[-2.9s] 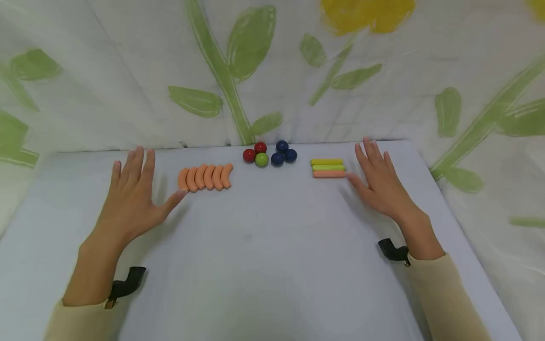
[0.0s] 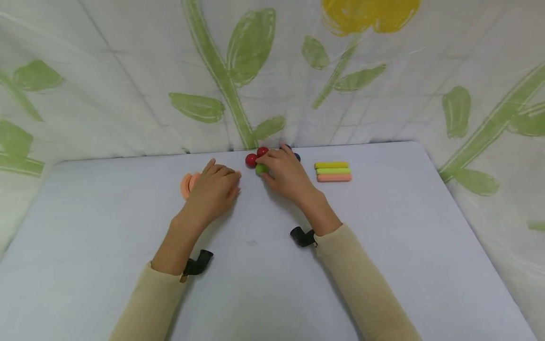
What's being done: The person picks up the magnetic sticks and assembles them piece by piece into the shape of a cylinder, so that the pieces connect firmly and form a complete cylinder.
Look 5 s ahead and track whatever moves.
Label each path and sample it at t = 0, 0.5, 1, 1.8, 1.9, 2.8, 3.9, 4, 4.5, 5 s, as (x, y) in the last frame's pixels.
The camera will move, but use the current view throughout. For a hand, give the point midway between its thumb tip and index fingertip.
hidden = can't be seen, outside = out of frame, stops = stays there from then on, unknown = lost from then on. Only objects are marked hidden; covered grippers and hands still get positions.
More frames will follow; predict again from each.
green magnetic ball: (261, 170) (260, 172) (259, 176) (256, 183) (257, 191) (250, 203) (245, 207) stops
curved peach magnetic stick: (236, 181) (240, 182) (244, 188) (242, 211) (242, 216) (241, 224) (243, 229) stops
left hand: (235, 183) (232, 187) (235, 191) (242, 201) (241, 205) (239, 215) (238, 219) stops
right hand: (256, 169) (254, 174) (254, 177) (251, 185) (251, 192) (245, 205) (246, 197) (248, 193) (265, 171) (271, 170)

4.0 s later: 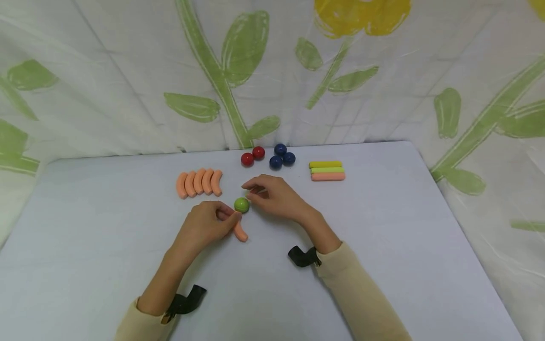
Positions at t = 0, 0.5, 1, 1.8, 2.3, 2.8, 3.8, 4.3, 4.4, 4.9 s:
green magnetic ball: (242, 205) (242, 205) (242, 205) (242, 205) (242, 205) (242, 205) (242, 205) (242, 205) (233, 208) (231, 211)
dark blue magnetic ball: (276, 162) (276, 162) (276, 162) (274, 166) (273, 180) (272, 208) (259, 234) (261, 233) (260, 232) (264, 229)
right hand: (243, 192) (260, 170) (266, 169) (272, 169) (267, 183) (267, 212) (255, 239) (255, 236) (254, 237) (257, 233)

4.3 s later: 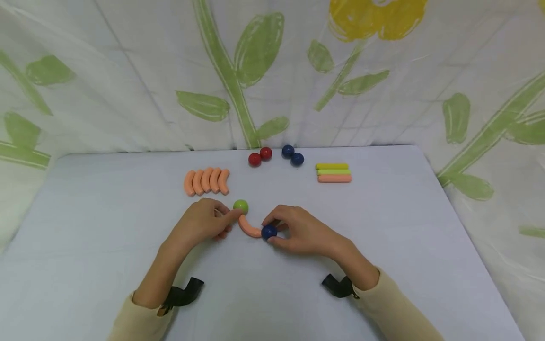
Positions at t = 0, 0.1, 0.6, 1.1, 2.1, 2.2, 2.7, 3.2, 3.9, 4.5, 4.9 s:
green magnetic ball: (241, 207) (241, 207) (239, 210) (240, 213) (246, 217) stops
dark blue magnetic ball: (269, 232) (269, 232) (273, 228) (277, 218) (280, 212) (280, 211) (283, 209) stops
curved peach magnetic stick: (248, 228) (247, 228) (251, 229) (258, 226) (266, 224) stops
curved peach magnetic stick: (223, 181) (223, 181) (223, 181) (223, 181) (223, 181) (223, 181) (229, 178) (236, 182) (243, 189) (243, 195) (244, 199)
left hand: (232, 219) (231, 215) (235, 210) (235, 216) (221, 197) (221, 189) (224, 182) (232, 189) (244, 185) (244, 188) (244, 194)
right hand: (262, 235) (261, 236) (264, 232) (272, 221) (274, 214) (274, 214) (278, 211) stops

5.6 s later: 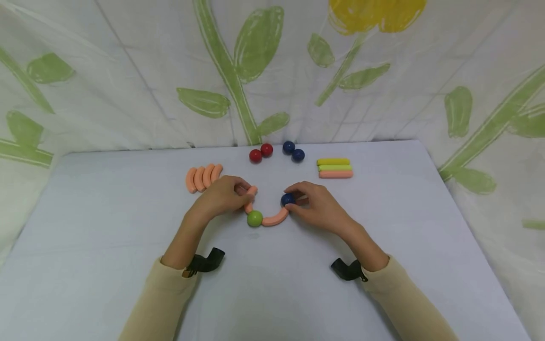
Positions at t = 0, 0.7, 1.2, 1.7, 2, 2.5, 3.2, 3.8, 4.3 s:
dark blue magnetic ball: (298, 155) (298, 155) (298, 155) (298, 155) (298, 155) (298, 155) (298, 155) (296, 161) (282, 173)
right hand: (282, 202) (281, 202) (281, 201) (281, 202) (287, 195) (283, 170) (291, 153) (289, 162) (278, 173)

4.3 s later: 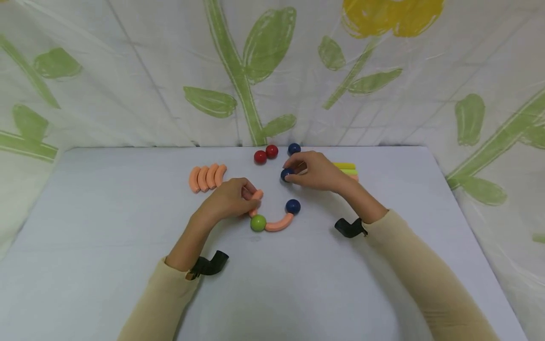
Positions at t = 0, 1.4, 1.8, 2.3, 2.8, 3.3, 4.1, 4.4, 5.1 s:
green magnetic ball: (258, 223) (258, 223) (258, 223) (258, 223) (266, 228) (272, 226) (273, 227) (275, 225) (288, 217)
dark blue magnetic ball: (293, 207) (293, 207) (293, 207) (294, 207) (293, 202) (295, 197) (294, 196) (293, 194) (288, 183)
dark blue magnetic ball: (287, 175) (266, 188) (265, 188) (265, 188) (261, 192) (259, 192) (257, 193) (254, 195) (254, 197)
curved peach magnetic stick: (280, 224) (280, 224) (280, 224) (280, 224) (287, 224) (291, 219) hidden hidden (296, 199)
curved peach magnetic stick: (255, 202) (254, 203) (253, 203) (253, 204) (255, 213) (257, 215) (257, 216) (258, 218) (265, 217)
right hand: (283, 175) (267, 184) (281, 194) (285, 207) (287, 201) (290, 195) (263, 234) (267, 230) (280, 217)

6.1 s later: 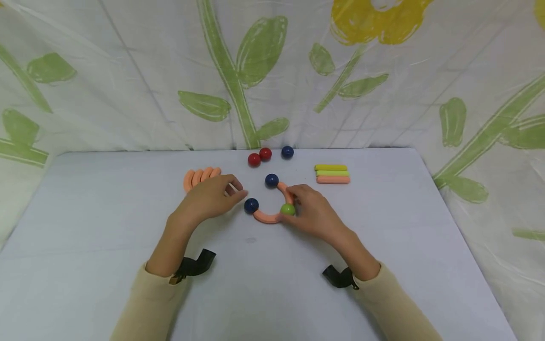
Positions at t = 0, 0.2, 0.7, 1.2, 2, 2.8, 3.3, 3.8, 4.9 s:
green magnetic ball: (288, 210) (288, 209) (293, 203) stops
dark blue magnetic ball: (251, 206) (251, 206) (257, 209) (261, 210) (261, 211) (259, 213) (258, 214) (256, 213) (260, 218)
curved peach magnetic stick: (267, 219) (267, 219) (276, 217) (280, 216) (280, 217) stops
curved peach magnetic stick: (215, 172) (215, 172) (219, 177) (229, 186) (247, 192) (251, 194) (251, 193) (252, 193) (252, 199)
left hand: (239, 194) (218, 178) (218, 178) (229, 184) (247, 186) (249, 188) (249, 188) (251, 189) (250, 196)
right hand: (280, 212) (279, 207) (285, 199) (289, 196) (287, 198) (287, 198) stops

